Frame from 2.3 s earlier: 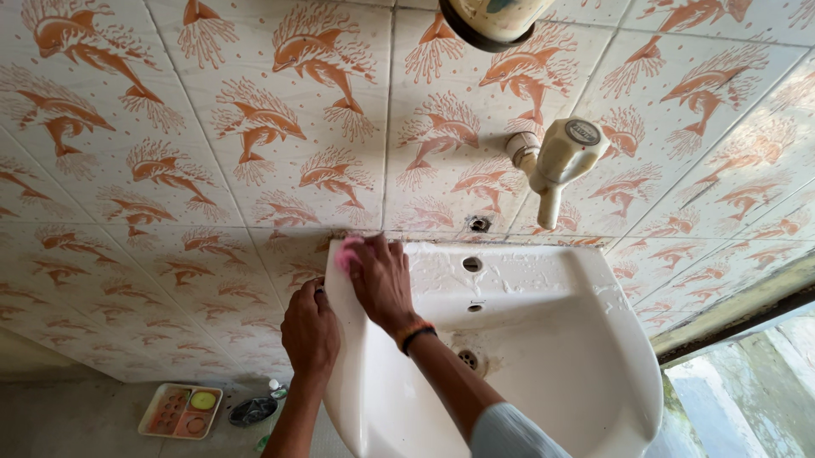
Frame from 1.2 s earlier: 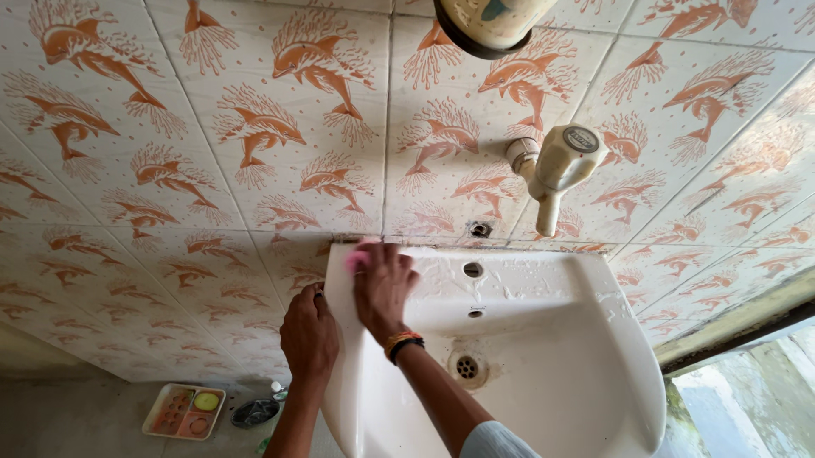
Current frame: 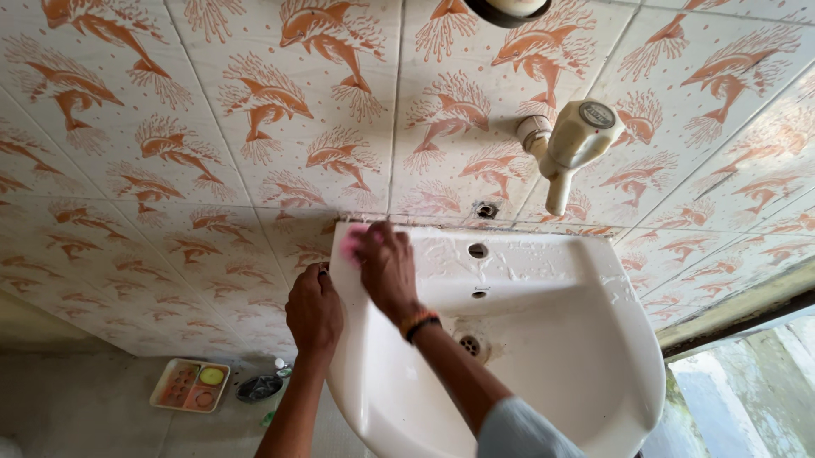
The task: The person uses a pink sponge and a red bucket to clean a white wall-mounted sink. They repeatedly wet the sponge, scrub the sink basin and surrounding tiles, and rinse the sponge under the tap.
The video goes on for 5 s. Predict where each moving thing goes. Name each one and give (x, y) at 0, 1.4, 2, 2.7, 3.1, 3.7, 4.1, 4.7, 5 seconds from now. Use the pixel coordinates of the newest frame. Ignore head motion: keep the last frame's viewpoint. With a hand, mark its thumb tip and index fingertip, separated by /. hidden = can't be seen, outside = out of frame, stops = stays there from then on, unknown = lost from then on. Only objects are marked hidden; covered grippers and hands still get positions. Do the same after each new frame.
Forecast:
pink sponge: (354, 243) (356, 292) (390, 264) (379, 257) (397, 253) (376, 274) (374, 266) (344, 237) (344, 268)
right hand: (354, 249)/(351, 238) (367, 295)/(357, 283) (392, 268)/(388, 260) (383, 262)/(379, 250) (397, 257)/(394, 248) (378, 278)/(377, 264) (378, 273)/(377, 262) (346, 252)/(340, 235) (350, 280)/(344, 265)

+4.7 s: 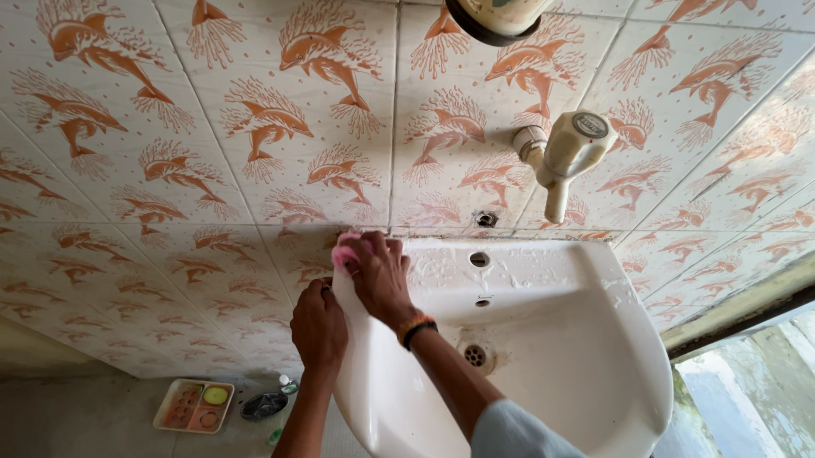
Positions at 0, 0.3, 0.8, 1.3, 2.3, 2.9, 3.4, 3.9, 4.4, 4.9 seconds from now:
pink sponge: (346, 251) (348, 281) (353, 263) (425, 277) (473, 290) (454, 295) (488, 293) (461, 288) (413, 284) (354, 315)
left hand: (323, 290)/(330, 286) (324, 291)/(330, 285) (325, 294)/(332, 286) (320, 293)/(326, 285) (324, 290)/(322, 286) (343, 283)/(326, 287) (345, 284)/(328, 290) (346, 284)/(329, 292) (345, 285)/(331, 291) (329, 281)/(332, 288)
right hand: (349, 265)/(343, 249) (354, 293)/(348, 278) (362, 273)/(349, 261) (418, 290)/(419, 272) (462, 287)/(473, 276) (449, 301)/(454, 282) (476, 299)/(482, 282) (451, 290)/(455, 277) (413, 293)/(413, 278) (361, 317)/(351, 304)

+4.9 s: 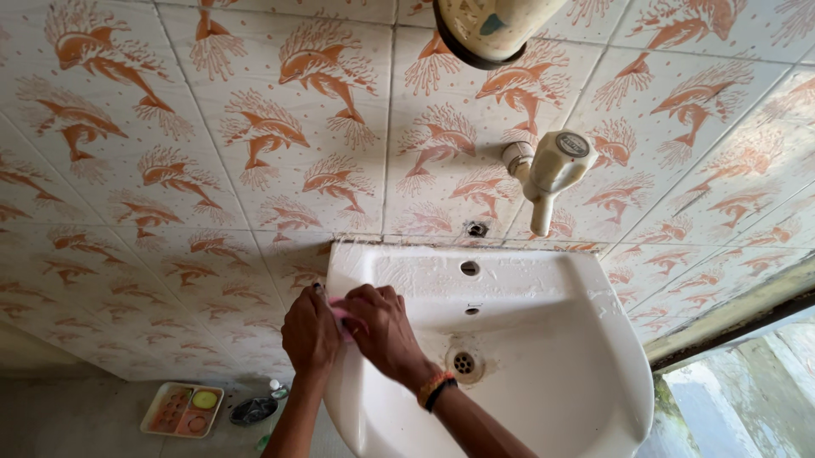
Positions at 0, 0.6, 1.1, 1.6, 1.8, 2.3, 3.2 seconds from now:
pink sponge: (343, 319) (316, 319) (314, 339) (324, 379) (326, 323) (327, 333) (314, 362)
left hand: (319, 285)/(321, 292) (296, 355)/(309, 356) (298, 379)/(311, 381) (291, 379)/(305, 379) (294, 386)/(312, 380) (294, 385)/(317, 378) (299, 384)/(313, 383)
right hand: (350, 321)/(340, 308) (322, 324)/(313, 318) (316, 349)/(307, 335) (336, 389)/(316, 364) (335, 330)/(320, 312) (338, 341)/(321, 324) (325, 370)/(308, 357)

